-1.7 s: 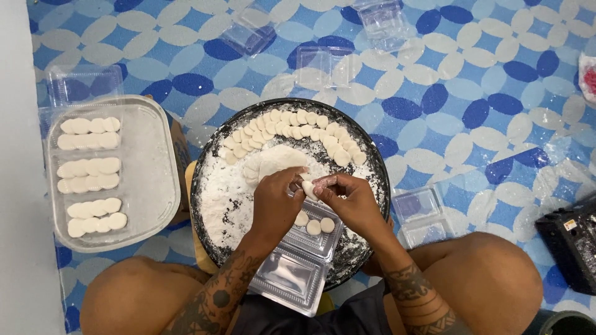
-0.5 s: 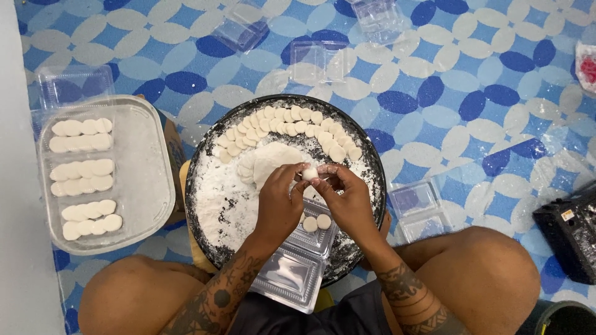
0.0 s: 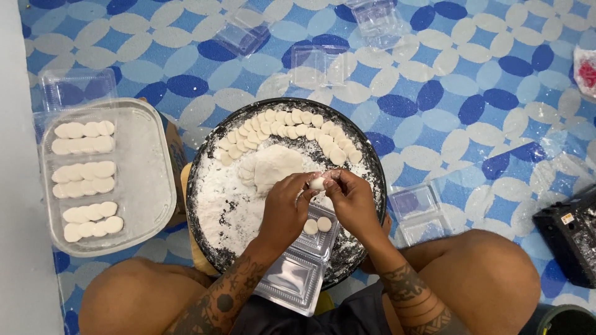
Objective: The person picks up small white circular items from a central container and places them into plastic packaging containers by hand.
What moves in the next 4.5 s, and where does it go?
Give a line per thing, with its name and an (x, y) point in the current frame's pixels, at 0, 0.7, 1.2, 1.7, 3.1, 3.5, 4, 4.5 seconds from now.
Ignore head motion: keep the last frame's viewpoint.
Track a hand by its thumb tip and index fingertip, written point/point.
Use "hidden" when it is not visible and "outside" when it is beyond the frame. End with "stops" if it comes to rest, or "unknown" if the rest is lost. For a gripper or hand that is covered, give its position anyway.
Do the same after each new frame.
left hand: (313, 190)/(318, 176) (317, 183)/(314, 164) (319, 187)/(317, 169) (309, 185)/(315, 170) (319, 185)/(315, 175) (317, 185)/(312, 180) (317, 181)/(316, 182) (311, 181)/(317, 179)

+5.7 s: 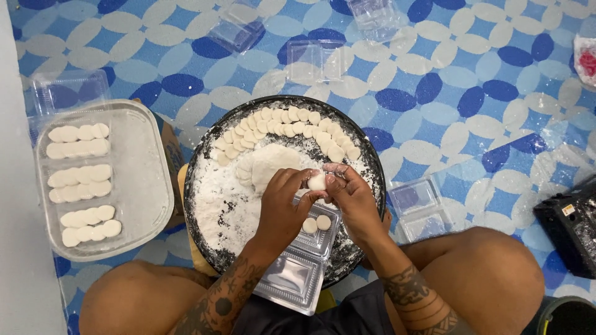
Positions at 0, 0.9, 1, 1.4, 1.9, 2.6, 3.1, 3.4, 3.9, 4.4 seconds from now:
left hand: (322, 191)/(315, 173) (317, 192)/(314, 180) (317, 192)/(313, 181) (320, 193)/(317, 177) (318, 189)/(312, 175) (314, 186)/(313, 175) (317, 185)/(314, 181) (315, 188)/(313, 185) (317, 193)/(320, 183) (312, 186)/(315, 180)
right hand: (328, 177)/(325, 166) (316, 190)/(321, 166) (317, 189)/(322, 166) (320, 189)/(327, 164) (323, 179)/(322, 173) (325, 178)/(327, 171) (322, 181)/(322, 174) (325, 183)/(324, 177) (327, 184)/(333, 176) (317, 187)/(320, 176)

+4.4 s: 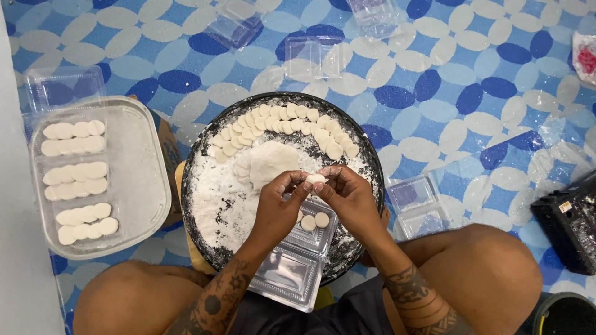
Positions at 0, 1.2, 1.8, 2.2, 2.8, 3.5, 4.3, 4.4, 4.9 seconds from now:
left hand: (311, 183)/(313, 178) (317, 193)/(309, 186) (308, 186)/(303, 179) (309, 186)/(304, 191) (299, 190)/(297, 196) (309, 191)/(302, 177) (310, 194)/(307, 179) (317, 198)/(312, 177) (313, 192)/(310, 183)
right hand: (315, 185)/(318, 174) (316, 188)/(314, 179) (320, 179)/(321, 170) (320, 182)/(316, 181) (317, 184)/(315, 176) (307, 196)/(312, 171) (307, 194)/(309, 177) (310, 190)/(316, 168) (311, 187)/(313, 174)

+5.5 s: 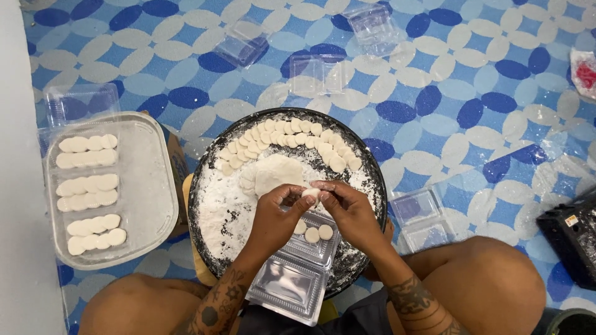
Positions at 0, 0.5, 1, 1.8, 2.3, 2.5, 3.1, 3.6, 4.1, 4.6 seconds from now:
right hand: (322, 192)/(314, 181) (314, 199)/(310, 182) (316, 209)/(311, 192) (310, 209)/(310, 184) (312, 205)/(308, 187) (313, 205)/(305, 188) (320, 203)/(310, 180) (315, 203)/(312, 175) (315, 205)/(311, 182) (316, 195)/(309, 182)

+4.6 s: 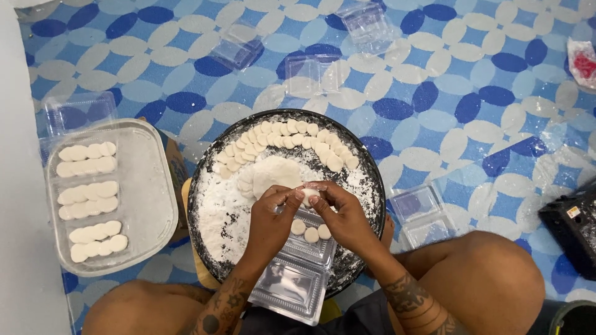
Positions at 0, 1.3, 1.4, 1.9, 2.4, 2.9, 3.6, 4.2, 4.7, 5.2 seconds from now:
left hand: (302, 192)/(305, 190) (306, 195)/(307, 200) (301, 192)/(304, 197) (305, 197)/(307, 199) (308, 194)/(309, 198) (308, 192)/(309, 193) (308, 193)/(310, 196) (306, 197)/(311, 200) (304, 195)/(306, 201) (304, 192)/(311, 199)
right hand: (311, 196)/(304, 183) (306, 202)/(304, 169) (311, 201)/(314, 174) (309, 197)/(303, 183) (311, 196)/(302, 182) (310, 196)/(303, 175) (311, 199)/(302, 179) (311, 201)/(301, 181) (303, 202)/(297, 181) (311, 203)/(310, 174)

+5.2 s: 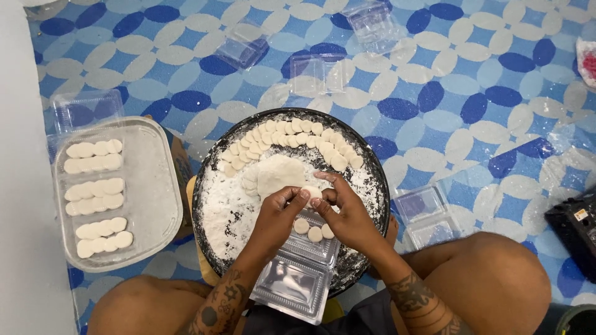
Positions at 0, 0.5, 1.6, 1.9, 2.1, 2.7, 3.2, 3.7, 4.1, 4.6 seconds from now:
left hand: (309, 191)/(317, 197) (311, 205)/(309, 189) (311, 199)/(310, 196) (316, 199)/(314, 195) (310, 197)/(309, 197) (311, 195)/(310, 191) (312, 206)/(312, 200) (307, 193)/(309, 189) (310, 193)/(311, 189) (313, 195)/(312, 193)
right hand: (316, 202)/(315, 173) (316, 200)/(314, 187) (311, 213)/(319, 184) (315, 198)/(315, 184) (321, 196)/(315, 185) (313, 200)/(323, 176) (316, 204)/(322, 182) (324, 193)/(325, 176) (316, 201)/(328, 177) (315, 202)/(324, 180)

